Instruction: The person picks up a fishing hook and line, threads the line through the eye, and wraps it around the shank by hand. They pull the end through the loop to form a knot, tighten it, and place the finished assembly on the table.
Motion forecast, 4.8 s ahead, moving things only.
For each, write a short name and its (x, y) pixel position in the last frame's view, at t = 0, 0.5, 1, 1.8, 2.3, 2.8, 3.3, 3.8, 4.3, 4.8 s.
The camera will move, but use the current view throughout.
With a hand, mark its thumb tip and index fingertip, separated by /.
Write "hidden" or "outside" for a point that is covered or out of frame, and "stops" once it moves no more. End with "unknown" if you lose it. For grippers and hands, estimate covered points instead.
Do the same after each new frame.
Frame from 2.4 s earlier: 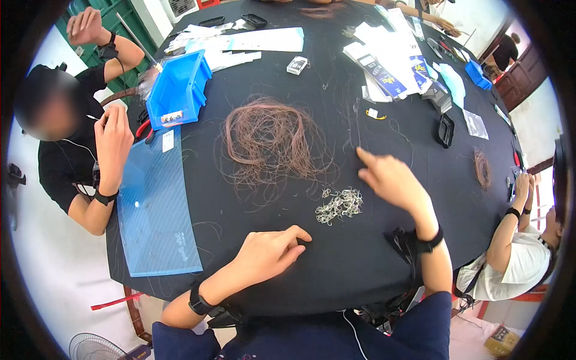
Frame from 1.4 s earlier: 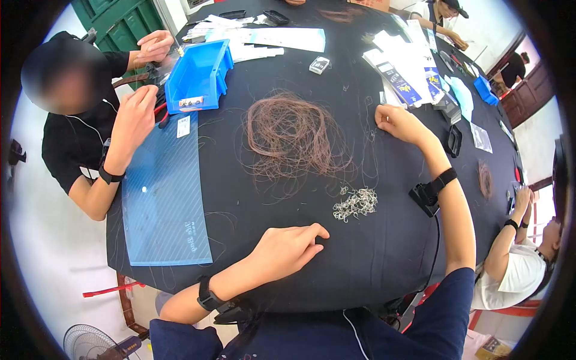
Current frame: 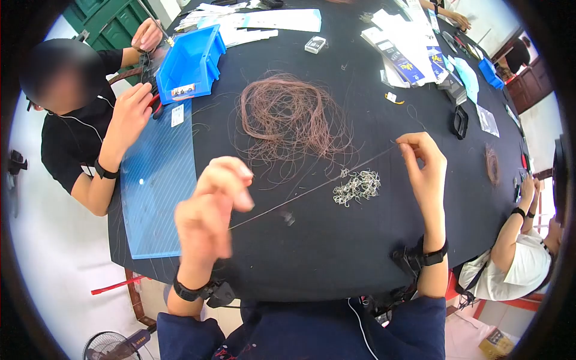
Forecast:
thin brown fishing line with a hook tied at one end: (311, 190) (321, 229) (293, 225) (326, 261) (328, 271) (317, 270) (310, 280) (325, 274) (323, 268) (318, 223)
left hand: (200, 232)/(230, 251) (257, 327)/(272, 323) (269, 220)/(260, 211) (255, 228)/(248, 221) (249, 225)/(241, 218) (250, 225)/(240, 218) (287, 225)/(299, 206) (319, 250)/(322, 250) (316, 238)/(313, 231) (282, 259)/(286, 256)
right hand: (404, 146)/(403, 141) (400, 155)/(397, 150) (474, 214)/(471, 214) unknown

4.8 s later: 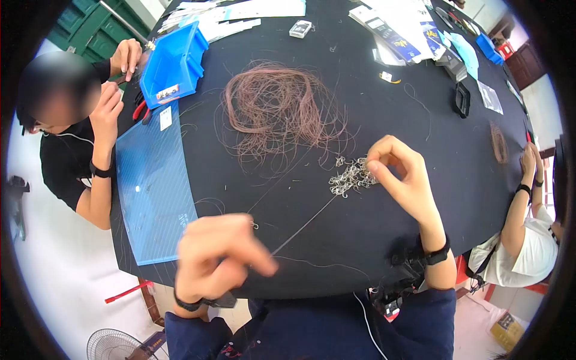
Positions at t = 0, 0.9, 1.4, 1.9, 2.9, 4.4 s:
thin brown fishing line with a hook tied at one end: (311, 220) (358, 275) (338, 273) (337, 266) (319, 263) (323, 263)
small silver fishing hook: hidden hidden (328, 235) (328, 246) (327, 222) (325, 221)
left hand: (265, 267)/(272, 261) (323, 224)/(349, 199) (326, 245)/(325, 246) (329, 255)/(330, 260) (322, 218)/(327, 221) (315, 221)/(312, 212)
right hand: (370, 165)/(371, 163) (428, 208)/(423, 200) (342, 234)/(342, 229) (331, 243)/(330, 238) (333, 220)/(339, 213) (335, 222)/(339, 217)

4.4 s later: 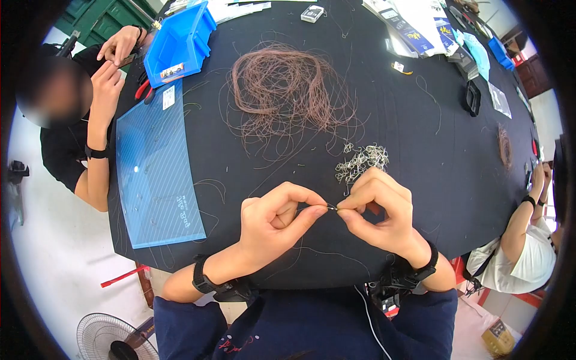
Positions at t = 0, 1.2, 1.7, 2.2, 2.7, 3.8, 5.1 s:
thin brown fishing line with a hook tied at one end: (326, 253) (303, 259) (288, 250) (324, 259) (318, 256) (313, 259) (331, 254)
small silver fishing hook: (330, 208) (252, 163) (312, 209) (318, 223) (313, 217) (296, 213) (325, 226)
left hand: (320, 208)/(317, 197) (241, 161)/(234, 157) (300, 206)/(299, 196) (310, 218)/(307, 210) (305, 211)/(305, 203) (283, 205)/(282, 199) (318, 231)/(316, 224)
right hand: (341, 209)/(346, 204) (519, 189)/(497, 213) (296, 264)/(270, 217) (329, 219)/(316, 207) (327, 218)/(329, 216) (458, 155)/(442, 170) (343, 225)/(356, 212)

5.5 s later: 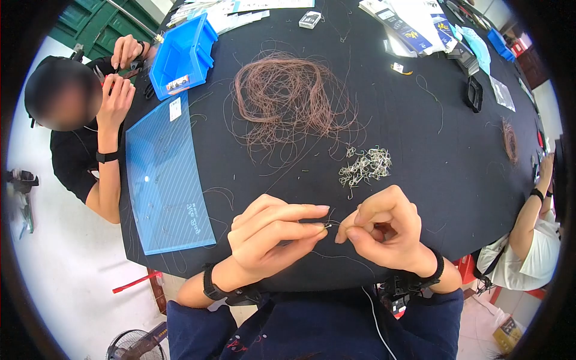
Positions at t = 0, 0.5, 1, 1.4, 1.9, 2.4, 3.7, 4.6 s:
left hand: (320, 232)/(317, 225) (319, 232)/(315, 230) (319, 233)/(317, 229) (317, 233)/(316, 230) (320, 237)/(314, 234) (327, 239)/(326, 234) (329, 229)/(320, 214) (326, 228)/(323, 218)
right hand: (347, 230)/(357, 218) (347, 229)/(357, 219) (344, 235)/(354, 224) (340, 237)/(348, 226) (331, 243)/(325, 233) (339, 234)/(339, 231) (335, 224)/(336, 221) (336, 229)/(333, 226)

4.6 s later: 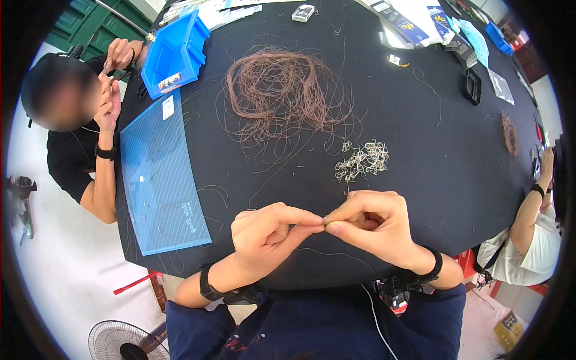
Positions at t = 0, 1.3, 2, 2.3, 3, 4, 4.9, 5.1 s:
left hand: (320, 225)/(316, 215) (316, 220)/(316, 209) (312, 219)/(316, 208) (312, 219)/(316, 211) (317, 230)/(321, 226) (318, 230)/(321, 228) (307, 228)/(308, 224) (311, 234)/(312, 230)
right hand: (331, 226)/(328, 223) (331, 219)/(327, 208) (340, 212)/(339, 201) (345, 207)/(348, 198) (334, 222)/(336, 212) (332, 224)/(333, 213) (320, 233)/(318, 227) (317, 230)/(316, 222)

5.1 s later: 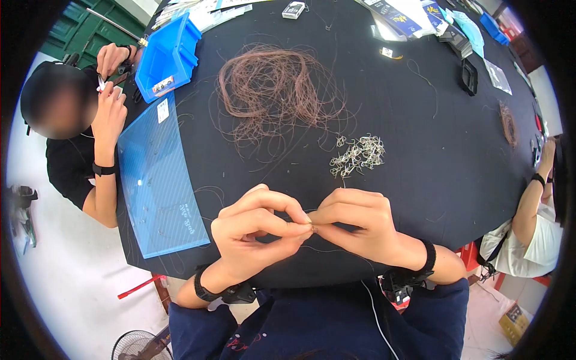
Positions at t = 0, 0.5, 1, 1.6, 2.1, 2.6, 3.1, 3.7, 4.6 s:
thin brown fishing line with a hook tied at one end: (326, 251) (317, 249) (324, 250) (311, 247) (333, 249) (313, 232) (331, 250) (305, 244) (302, 243)
small silver fishing hook: (312, 226) (310, 221) (315, 233) (310, 213) (326, 236) (312, 211) (327, 227) (313, 212) (307, 212)
left hand: (305, 232)/(305, 228) (301, 221)/(301, 219) (307, 237)/(304, 233) (298, 220)/(300, 217) (313, 240)/(317, 238) (297, 217)/(299, 216) (315, 233)/(318, 230) (300, 213)/(301, 212) (297, 212)/(296, 213)
right hand: (312, 227)/(311, 219) (316, 242)/(317, 232) (308, 228)/(308, 221) (317, 243)/(321, 233) (328, 213)/(327, 209) (313, 244)/(311, 241) (332, 216)/(330, 210) (318, 242)/(314, 239) (314, 239)/(309, 237)

